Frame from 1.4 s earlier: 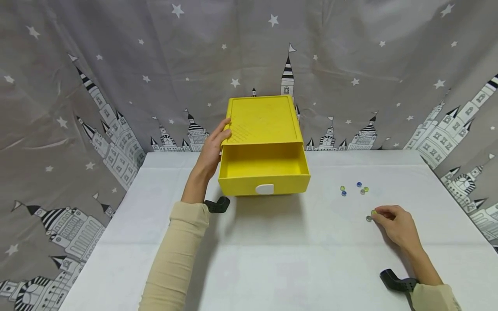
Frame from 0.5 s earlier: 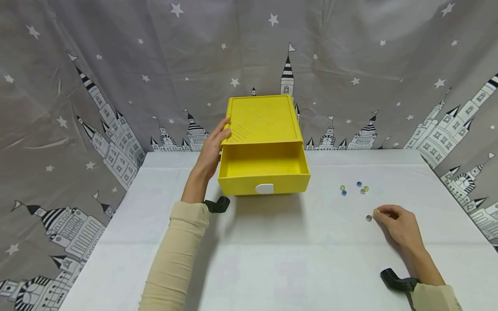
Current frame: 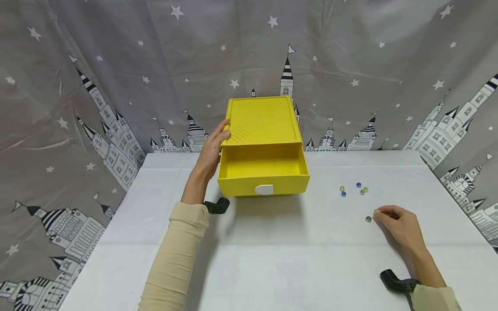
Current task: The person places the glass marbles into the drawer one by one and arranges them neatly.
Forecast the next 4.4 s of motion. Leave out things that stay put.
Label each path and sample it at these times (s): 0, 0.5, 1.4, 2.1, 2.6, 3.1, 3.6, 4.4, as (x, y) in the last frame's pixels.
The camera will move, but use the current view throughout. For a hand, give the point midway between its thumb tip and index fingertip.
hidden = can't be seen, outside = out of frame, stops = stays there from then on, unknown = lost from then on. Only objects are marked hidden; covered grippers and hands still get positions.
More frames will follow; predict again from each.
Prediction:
yellow-green glass marble: (377, 212) (379, 210) (381, 201) (376, 199) (360, 193) (340, 179) (312, 165) hidden
right hand: (366, 212) (368, 211) (369, 202) (364, 200) (350, 194) (329, 180) (302, 166) (290, 166)

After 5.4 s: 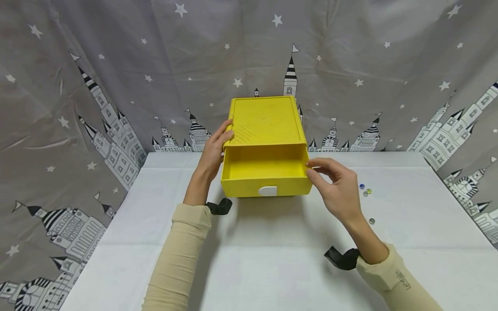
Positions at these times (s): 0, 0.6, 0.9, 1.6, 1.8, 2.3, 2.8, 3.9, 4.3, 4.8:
right hand: (299, 166) (310, 177) (315, 190) (327, 209) (335, 213) (350, 216) (363, 218) (363, 219) (361, 223) (360, 225)

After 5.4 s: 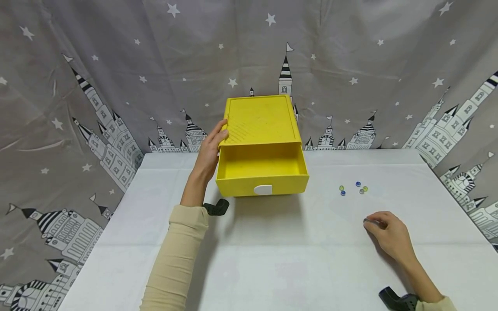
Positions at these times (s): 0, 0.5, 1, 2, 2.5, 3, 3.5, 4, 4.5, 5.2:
dark grey glass marble: (366, 220) (366, 219) (367, 217) (367, 216) (364, 211) (365, 209) (360, 207) (349, 200) (333, 186) (309, 163)
right hand: (357, 221) (357, 219) (357, 218) (357, 217) (353, 211) (354, 210) (350, 209) (339, 202) (324, 187) (300, 167)

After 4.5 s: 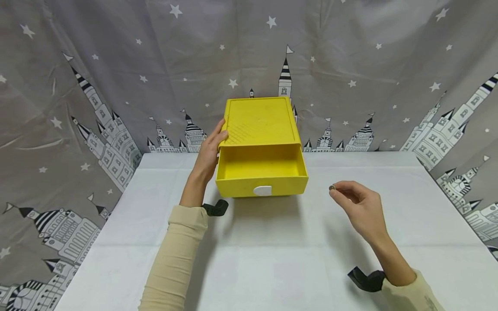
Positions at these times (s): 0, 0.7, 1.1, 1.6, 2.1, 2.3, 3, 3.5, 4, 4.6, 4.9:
dark grey glass marble: (332, 187) (309, 165) (299, 164) hidden hidden hidden hidden hidden hidden hidden hidden
right hand: (323, 189) (299, 169) (291, 166) (290, 166) (291, 169) (292, 169) (300, 170) (309, 186) (319, 199) (328, 202) (334, 202)

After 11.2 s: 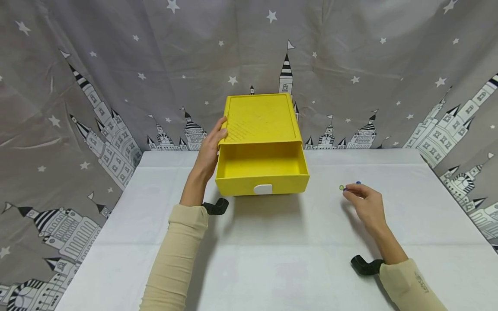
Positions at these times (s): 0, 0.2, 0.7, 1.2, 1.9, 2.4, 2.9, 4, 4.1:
blue glass marble: (345, 189) (345, 189) (343, 187) (333, 182) (320, 171) (300, 168) hidden hidden hidden
right hand: (335, 190) (335, 189) (332, 187) (323, 183) (309, 173) (290, 170) (289, 167) (295, 170) (296, 171)

